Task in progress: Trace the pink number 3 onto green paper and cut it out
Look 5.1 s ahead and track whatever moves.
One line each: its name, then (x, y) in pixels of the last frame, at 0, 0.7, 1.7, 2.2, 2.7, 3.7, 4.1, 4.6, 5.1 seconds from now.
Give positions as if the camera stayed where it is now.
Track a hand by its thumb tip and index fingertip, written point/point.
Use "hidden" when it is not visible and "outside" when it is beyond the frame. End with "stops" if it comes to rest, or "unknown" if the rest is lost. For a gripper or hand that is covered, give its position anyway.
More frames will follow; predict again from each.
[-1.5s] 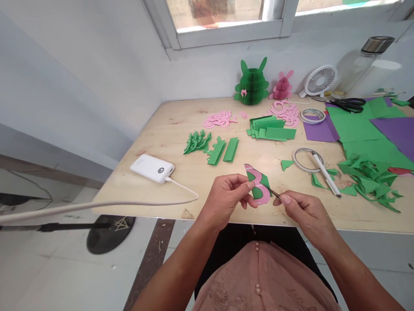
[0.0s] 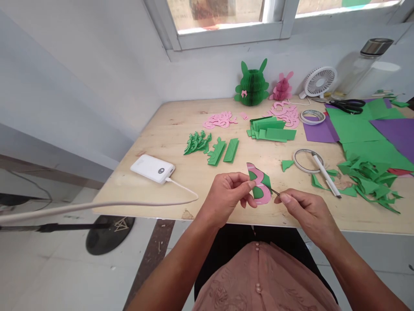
pink number 3 template with folded green paper: (260, 185) (259, 185) (259, 184) (261, 185) (261, 186) (259, 187) (259, 196) (260, 198) (266, 205)
small blue-handled thread snips: (276, 193) (275, 193) (275, 192) (275, 193) (276, 192) (281, 196) (285, 190) (282, 178) (278, 188)
left hand: (265, 182)/(257, 190) (263, 182)/(255, 191) (260, 181)/(255, 190) (262, 183)/(256, 193) (262, 183)/(256, 193) (265, 185)/(255, 195) (261, 195)/(253, 200) (261, 198)/(253, 202) (272, 206)/(261, 210)
right hand: (279, 194)/(276, 209) (278, 196)/(276, 209) (279, 194)/(276, 208) (279, 195)/(276, 208) (279, 195)/(279, 208) (286, 200)/(282, 211) (291, 193)/(290, 206) (285, 185)/(276, 191) (267, 198)/(270, 202)

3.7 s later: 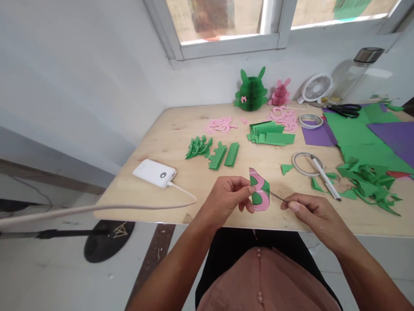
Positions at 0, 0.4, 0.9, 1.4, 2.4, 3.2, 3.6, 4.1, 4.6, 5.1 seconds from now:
pink number 3 template with folded green paper: (259, 190) (259, 199) (260, 201) (266, 208) (265, 207) (264, 209) stops
small blue-handled thread snips: (281, 199) (285, 192) (282, 181) (278, 191) stops
left hand: (265, 188)/(255, 197) (261, 198)/(254, 203) (261, 201)/(254, 205) (272, 208)/(262, 212) (267, 204)/(263, 206) (272, 189)/(264, 197) (271, 189)/(263, 197) (268, 189)/(262, 198) stops
right hand: (286, 202)/(283, 214) (290, 195)/(290, 209) (284, 188)/(276, 194) (267, 201)/(271, 205) (266, 199)/(272, 207) (265, 199)/(273, 208) (265, 199)/(272, 208) (264, 200)/(274, 209) (263, 202)/(271, 208) (263, 202)/(270, 207)

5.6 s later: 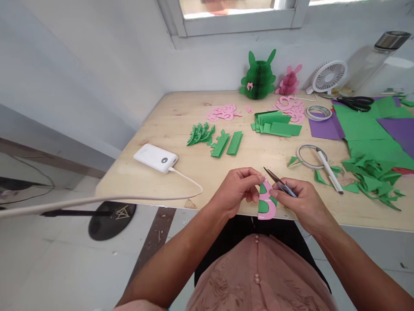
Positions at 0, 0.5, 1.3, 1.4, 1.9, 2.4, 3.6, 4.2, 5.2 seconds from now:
pink number 3 template with folded green paper: (267, 200) (267, 200) (266, 197) (266, 197) (266, 197) (265, 197) (257, 203) (257, 209) (259, 211)
small blue-handled thread snips: (279, 182) (280, 183) (279, 182) (279, 182) (279, 182) (278, 181) (280, 199) (277, 207) (277, 209)
left hand: (269, 178)/(263, 184) (268, 178)/(262, 183) (268, 189)/(261, 190) (268, 191)/(261, 193) (271, 195)/(264, 197) (276, 190)/(265, 199) (266, 202)/(256, 198) (265, 210)/(258, 206) (267, 211)/(261, 208)
right hand: (268, 191)/(273, 198) (268, 191)/(272, 198) (268, 189)/(271, 197) (267, 189)/(271, 196) (267, 190)/(271, 196) (266, 191)/(271, 197) (285, 197)/(290, 213) (283, 205)/(291, 219) (282, 211)/(292, 222)

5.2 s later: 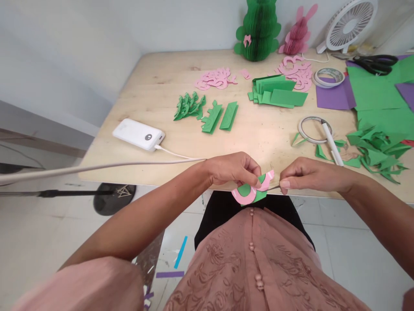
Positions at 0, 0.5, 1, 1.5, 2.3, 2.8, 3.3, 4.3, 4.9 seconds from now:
pink number 3 template with folded green paper: (254, 190) (254, 190) (254, 191) (255, 192) (257, 192) (255, 189) (257, 179) (258, 179) (253, 173)
small blue-handled thread snips: (274, 187) (274, 188) (274, 189) (276, 189) (277, 190) (278, 189) (286, 176) (279, 166) (275, 182)
left hand: (263, 190)/(256, 187) (263, 190)/(256, 188) (263, 192)/(257, 188) (263, 193)/(258, 190) (265, 193)/(260, 191) (264, 191)/(257, 188) (266, 180)/(256, 179) (265, 173)/(255, 179) (257, 166)/(250, 173)
right hand: (279, 189)/(289, 199) (279, 190)/(288, 199) (280, 190)/(289, 199) (281, 191)/(293, 199) (282, 190)/(302, 197) (284, 190)/(292, 197) (293, 178)/(291, 190) (267, 173)/(264, 179) (283, 186)/(269, 198)

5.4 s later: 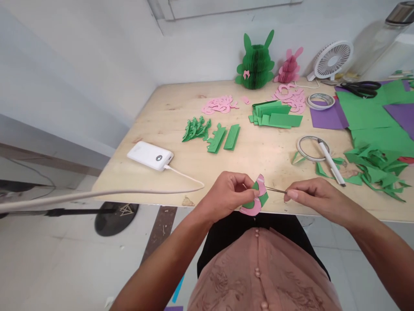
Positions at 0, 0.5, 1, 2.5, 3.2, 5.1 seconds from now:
pink number 3 template with folded green paper: (256, 196) (258, 199) (260, 202) (260, 203) (261, 203) (259, 198)
small blue-handled thread snips: (277, 191) (280, 196) (284, 200) (281, 200) (282, 200) (286, 196)
left hand: (264, 195)/(254, 198) (263, 199)/(258, 200) (266, 201)/(263, 202) (270, 202)/(262, 203) (269, 202)/(261, 204) (266, 196)/(262, 198)
right hand: (285, 195)/(286, 208) (285, 197)/(291, 212) (292, 201)/(295, 216) (286, 202)/(295, 215) (286, 203)/(295, 214) (292, 200)/(304, 212)

